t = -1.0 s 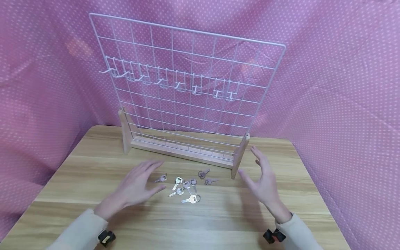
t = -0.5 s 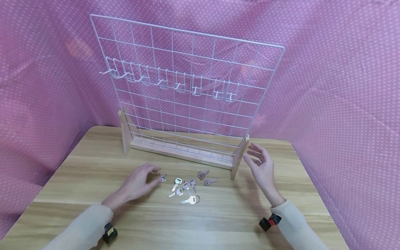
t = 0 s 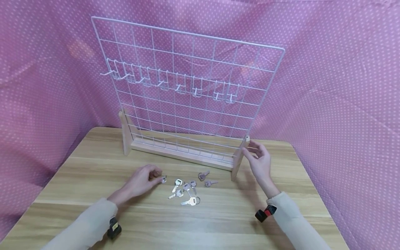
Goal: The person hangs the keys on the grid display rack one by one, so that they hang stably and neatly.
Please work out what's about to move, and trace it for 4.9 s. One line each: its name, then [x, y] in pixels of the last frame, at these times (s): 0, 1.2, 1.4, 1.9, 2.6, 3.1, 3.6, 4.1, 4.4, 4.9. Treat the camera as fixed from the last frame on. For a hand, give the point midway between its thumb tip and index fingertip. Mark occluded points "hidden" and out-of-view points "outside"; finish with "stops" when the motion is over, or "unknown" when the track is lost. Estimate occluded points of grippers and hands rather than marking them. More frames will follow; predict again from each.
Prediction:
silver key with ring: [163, 180] [160, 174] [159, 174] [156, 175] [145, 163] [124, 127] [109, 98] [100, 81] stops
left hand: [160, 176] [157, 171] [156, 170] [153, 171] [141, 158] [117, 123] [105, 95] [97, 76] stops

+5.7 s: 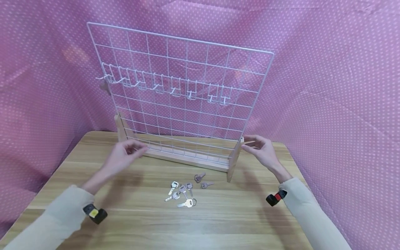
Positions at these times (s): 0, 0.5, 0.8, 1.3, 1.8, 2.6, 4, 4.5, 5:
silver key with ring: [174, 197] [174, 197] [177, 195] [177, 194] [166, 161] [119, 104] [121, 90] stops
left hand: [144, 149] [170, 188] [175, 193] [175, 190] [162, 157] [118, 94] [133, 125] [158, 164] [168, 181]

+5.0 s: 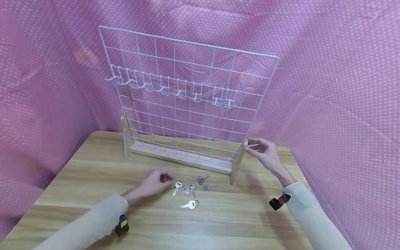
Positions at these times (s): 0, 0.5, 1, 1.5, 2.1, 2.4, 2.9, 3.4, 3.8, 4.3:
silver key with ring: [177, 187] [178, 188] [178, 187] [176, 184] [161, 149] [155, 131] [143, 102] [140, 96] [144, 95] [144, 95]
left hand: [171, 182] [176, 186] [177, 185] [172, 180] [157, 145] [149, 126] [138, 98] [135, 91] [142, 108] [164, 154]

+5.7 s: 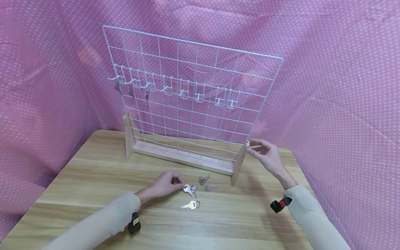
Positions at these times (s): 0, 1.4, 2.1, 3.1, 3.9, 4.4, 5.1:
silver key with ring: [189, 190] [163, 110] [161, 100] stops
left hand: [182, 186] [159, 105] [157, 94] [184, 176] [194, 206] stops

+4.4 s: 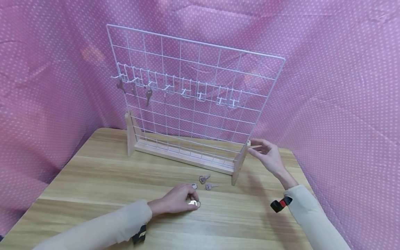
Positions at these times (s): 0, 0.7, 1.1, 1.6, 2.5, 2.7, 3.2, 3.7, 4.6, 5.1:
large silver key with ring: [193, 203] [194, 204] [194, 207] [194, 207] [195, 207] [194, 196] [185, 161] [178, 121] [179, 104] [182, 104]
left hand: [195, 205] [196, 205] [195, 202] [196, 201] [194, 199] [192, 192] [181, 155] [174, 114] [175, 103] [185, 149]

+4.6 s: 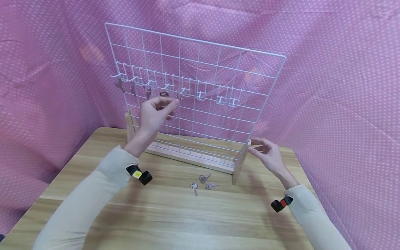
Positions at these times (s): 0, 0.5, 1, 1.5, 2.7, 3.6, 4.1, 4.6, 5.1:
silver key with ring: [194, 188] [194, 188] [194, 188] [195, 189] [194, 190] [195, 160] [195, 126] [195, 107] [194, 106]
left hand: [174, 102] [185, 148] [190, 176] [193, 185] [193, 183] [192, 156] [193, 124] [193, 101] [192, 100]

